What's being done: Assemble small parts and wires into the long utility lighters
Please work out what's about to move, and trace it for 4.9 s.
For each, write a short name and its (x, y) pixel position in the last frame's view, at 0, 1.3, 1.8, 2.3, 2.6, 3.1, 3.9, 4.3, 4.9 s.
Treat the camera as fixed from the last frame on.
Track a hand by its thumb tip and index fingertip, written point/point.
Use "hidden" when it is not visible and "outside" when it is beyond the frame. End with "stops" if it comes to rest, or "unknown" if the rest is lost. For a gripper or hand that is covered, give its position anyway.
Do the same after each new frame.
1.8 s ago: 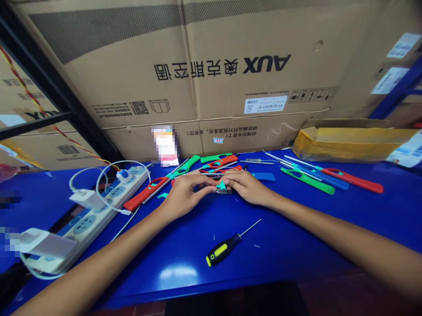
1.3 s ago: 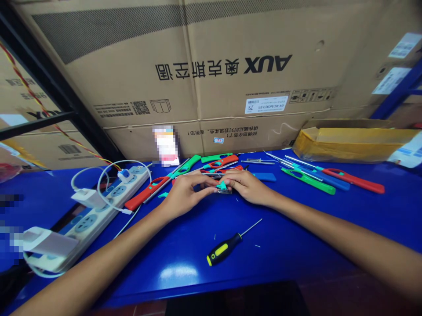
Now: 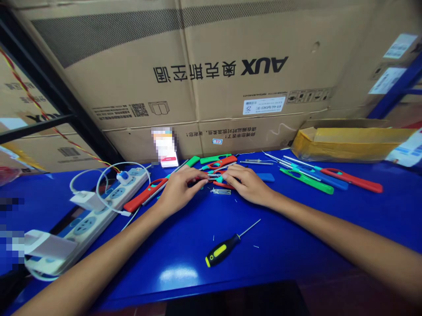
small teal lighter part with thin wires: (219, 179) (216, 179) (216, 178) (216, 178) (217, 180) (218, 186) (216, 187) (216, 188) (217, 182)
right hand: (222, 175)/(225, 186) (224, 180)/(218, 180) (222, 181)/(215, 172) (219, 186)/(211, 173) (218, 188)/(212, 178) (219, 192)/(213, 185) (222, 195)/(214, 187) (223, 193)/(215, 186) (224, 185)/(220, 181)

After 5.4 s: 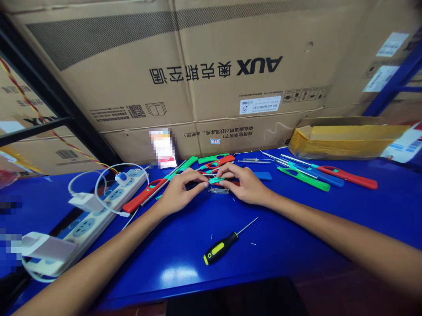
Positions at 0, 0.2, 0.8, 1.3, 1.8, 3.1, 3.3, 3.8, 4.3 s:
left hand: (208, 183)/(209, 186) (210, 184)/(210, 189) (212, 185)/(211, 189) (211, 185)/(212, 186) (211, 184)/(214, 186) (211, 183)/(211, 184) (210, 184)/(211, 186) (213, 186)/(217, 182) (210, 184)/(219, 179)

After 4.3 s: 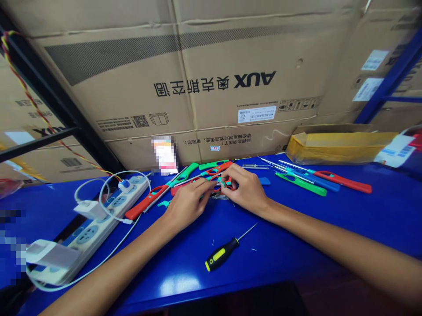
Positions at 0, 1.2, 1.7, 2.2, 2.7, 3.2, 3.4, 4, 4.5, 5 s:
small teal lighter part with thin wires: (221, 182) (217, 190) (217, 186) stops
right hand: (225, 184)/(223, 183) (218, 190)/(220, 188) (218, 189)/(221, 187) (218, 189)/(221, 187) (219, 192)/(219, 190) (219, 189)/(219, 186) stops

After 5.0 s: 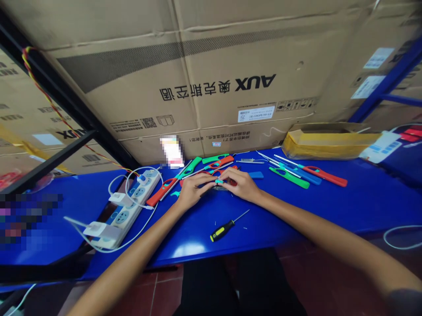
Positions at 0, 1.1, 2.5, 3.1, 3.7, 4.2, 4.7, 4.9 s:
left hand: (216, 184)/(220, 179) (216, 184)/(219, 183) (217, 184)/(217, 184) (215, 184)/(216, 185) (208, 179)/(207, 176) (211, 183)/(211, 174) (216, 189)/(214, 186) (212, 187)/(213, 184)
right hand: (221, 183)/(219, 181) (223, 183)/(219, 184) (223, 184)/(219, 187) (222, 185)/(220, 187) (223, 184)/(217, 182) (222, 181)/(218, 177) (224, 178)/(219, 171) (224, 178)/(218, 173)

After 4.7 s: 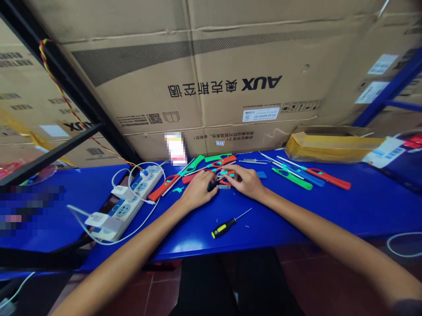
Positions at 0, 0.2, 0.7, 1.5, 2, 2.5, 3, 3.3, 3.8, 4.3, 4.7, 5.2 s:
left hand: (219, 188)/(216, 185) (214, 186)/(216, 183) (211, 181)/(213, 181) (204, 176)/(206, 174) (212, 183)/(218, 179) (221, 188)/(222, 186) (217, 182)/(217, 185) (212, 179)/(214, 179) (215, 181)/(216, 182) stops
right hand: (227, 177)/(222, 170) (227, 177)/(222, 171) (229, 174)/(225, 173) (230, 172)/(227, 172) (228, 182)/(227, 180) (230, 182)/(227, 182) (226, 183)/(222, 182) (228, 178)/(226, 176) (226, 180)/(223, 177) stops

